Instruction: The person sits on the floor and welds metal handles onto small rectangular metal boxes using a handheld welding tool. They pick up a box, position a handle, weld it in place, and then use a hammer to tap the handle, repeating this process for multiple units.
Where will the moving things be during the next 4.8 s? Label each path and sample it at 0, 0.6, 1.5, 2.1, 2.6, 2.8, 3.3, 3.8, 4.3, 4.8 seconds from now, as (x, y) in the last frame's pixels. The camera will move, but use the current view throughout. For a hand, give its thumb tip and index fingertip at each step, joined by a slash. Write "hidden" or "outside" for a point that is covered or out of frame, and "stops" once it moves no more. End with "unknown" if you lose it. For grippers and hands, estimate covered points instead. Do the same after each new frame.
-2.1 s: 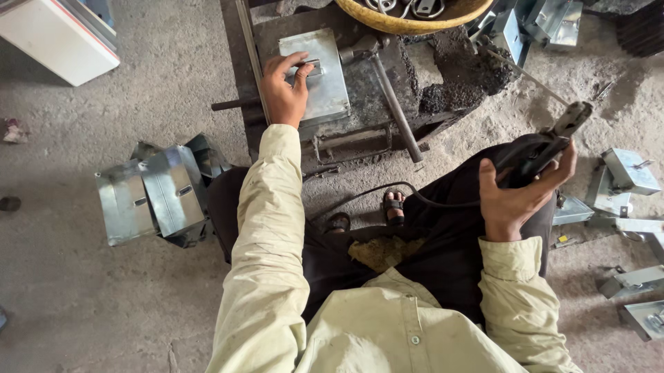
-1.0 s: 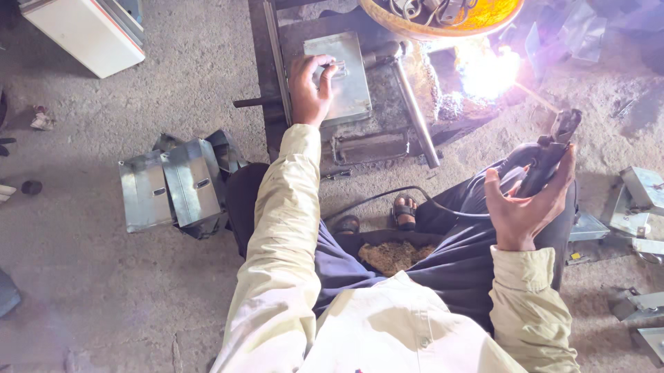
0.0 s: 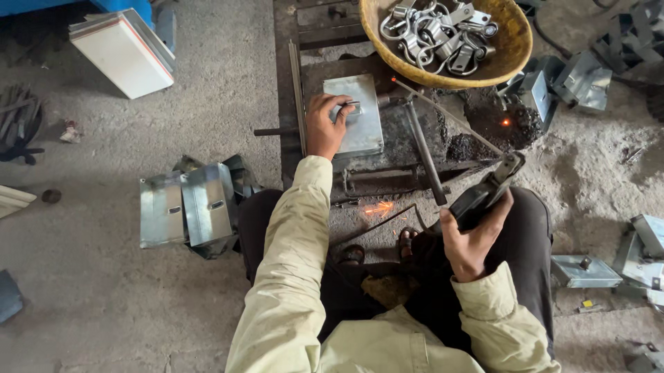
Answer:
black welding electrode holder: (482, 195) (456, 202) (448, 207) (451, 206) (458, 204) (453, 202) (450, 199) (447, 202) (456, 205) (547, 211)
right hand: (441, 206)/(492, 180) (420, 213)/(457, 202) (418, 220)/(452, 206) (416, 221)/(441, 204) (426, 216)/(456, 200) (421, 216)/(452, 208) (418, 215)/(446, 203) (416, 216)/(444, 205) (423, 215)/(457, 200) (527, 210)/(546, 194)

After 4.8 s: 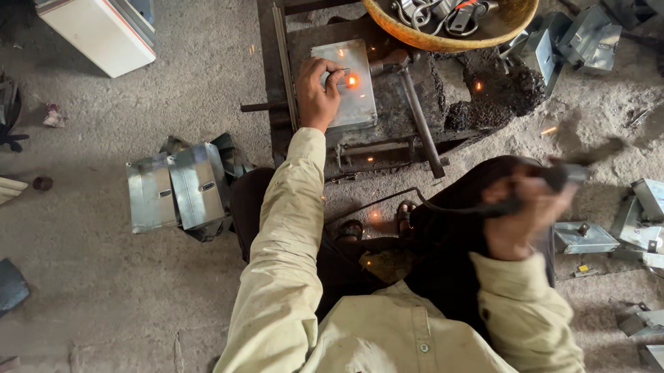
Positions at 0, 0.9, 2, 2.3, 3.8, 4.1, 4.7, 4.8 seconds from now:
black welding electrode holder: (550, 179) (587, 246) (608, 264) stops
rectangular metal box: (345, 85) (343, 90) (368, 122) (405, 128) (411, 139) (409, 138) (368, 99) (364, 103)
metal ring handle: (342, 78) (344, 86) (372, 153) (407, 168) (421, 135) (419, 131) (363, 98) (361, 102)
left hand: (340, 70)/(336, 72) (366, 120)/(309, 103) (318, 161)/(385, 150) (331, 170)/(398, 155) (351, 165)/(413, 170) (346, 167)/(411, 170) (340, 137)/(323, 75) (334, 137)/(319, 77)
right hand: (527, 178)/(548, 161) (608, 239)/(587, 252) (422, 233)/(437, 214) (373, 212)/(381, 174) (424, 108)/(459, 91) (415, 111)/(450, 81) (585, 257)/(571, 267) (607, 262)/(586, 248)

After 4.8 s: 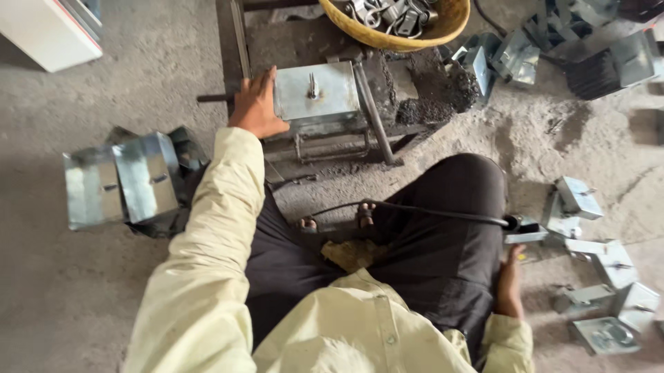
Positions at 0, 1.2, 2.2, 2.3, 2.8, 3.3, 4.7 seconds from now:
black welding electrode holder: (526, 227) (424, 167) (426, 161) (427, 160) (424, 158) (428, 155) (325, 195)
left hand: (287, 128)/(272, 66) (340, 229)/(338, 210) (344, 239)/(338, 225) (345, 238)/(338, 224) (343, 239)/(335, 226) (344, 238)/(336, 223) (351, 206)/(346, 205)
right hand: (527, 242)/(510, 234) (391, 189)/(443, 152) (408, 180)/(429, 146) (407, 179)/(431, 145) (405, 180)/(434, 141) (410, 171)/(437, 140) (340, 218)/(340, 190)

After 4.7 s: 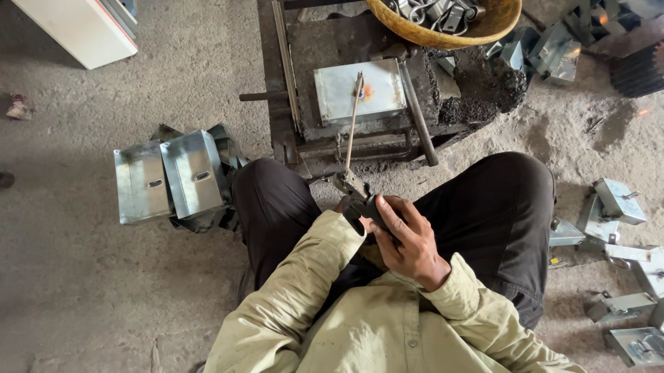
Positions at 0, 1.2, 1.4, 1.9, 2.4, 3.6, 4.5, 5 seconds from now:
black welding electrode holder: (363, 202) (368, 200) (367, 199) (365, 196) (360, 202) (355, 214) (317, 198) (316, 198)
right hand: (375, 224)/(378, 197) (379, 216)/(384, 193) (378, 217)/(382, 192) (376, 216)/(380, 189) (371, 222)/(374, 196) (364, 228)/(366, 208) (338, 216)/(321, 190) (341, 216)/(319, 189)

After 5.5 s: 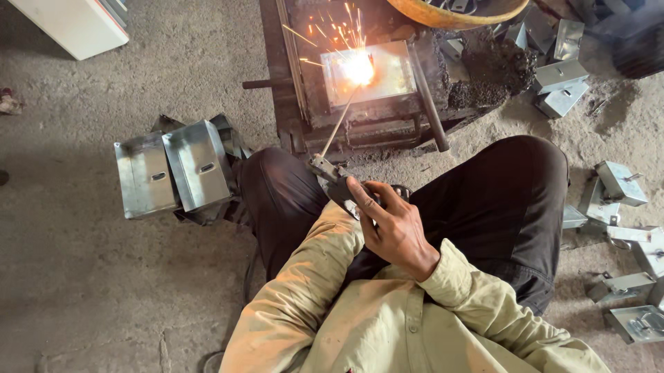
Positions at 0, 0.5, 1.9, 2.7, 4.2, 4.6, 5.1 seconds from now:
black welding electrode holder: (340, 186) (338, 181) (600, 214) (513, 208) hidden (555, 247) (555, 247)
rectangular metal box: (368, 75) (368, 75) (368, 75) (337, 76) hidden hidden (556, 271)
metal ring handle: (365, 68) (365, 68) (365, 68) (342, 60) hidden hidden (561, 272)
rectangular metal box with slot: (198, 166) (198, 166) (198, 166) (198, 166) (198, 166) (167, 182) (209, 134)
right hand: (362, 209)/(349, 178) (358, 210)/(346, 172) (629, 198)/(613, 196) (553, 212)/(507, 209) (622, 265)/(607, 257) (394, 250)/(398, 245) (401, 244)/(400, 232)

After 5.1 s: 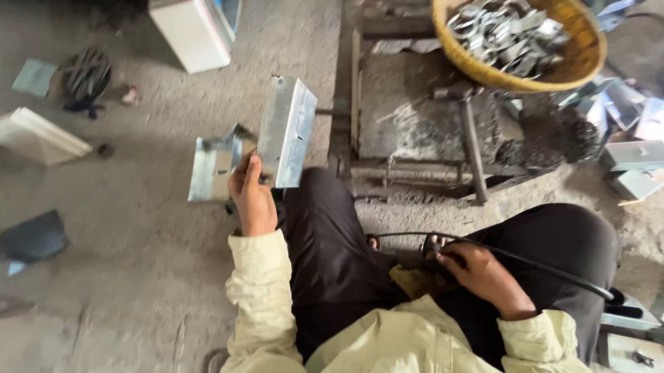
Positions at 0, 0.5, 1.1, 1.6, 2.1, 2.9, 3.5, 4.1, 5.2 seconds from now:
rectangular metal box with slot: (287, 133) (397, 107) (428, 148) (455, 170) (455, 170) (455, 170) (455, 170) (455, 170) (432, 152)
metal ring handle: hidden hidden hidden hidden hidden hidden (466, 101) (428, 149) (435, 161)
hammer: (471, 140) (471, 140) (471, 140) (471, 140) (471, 140) (471, 140) (471, 140) (471, 140) (493, 142)
left hand: (251, 159)/(257, 155) (388, 135)/(386, 115) (458, 197)/(449, 162) (540, 89)/(534, 62) (508, 85)/(484, 71) (490, 93)/(485, 76) (455, 88)/(460, 96) (436, 166)/(436, 155) (431, 189)/(441, 176)
right hand: (442, 260)/(443, 250) (449, 260)/(450, 253) (449, 261)/(450, 247) (447, 266)/(447, 253) (453, 264)/(450, 251) (442, 264)/(441, 250) (486, 194)/(510, 163) (428, 162)/(435, 145) (495, 165)/(488, 166)

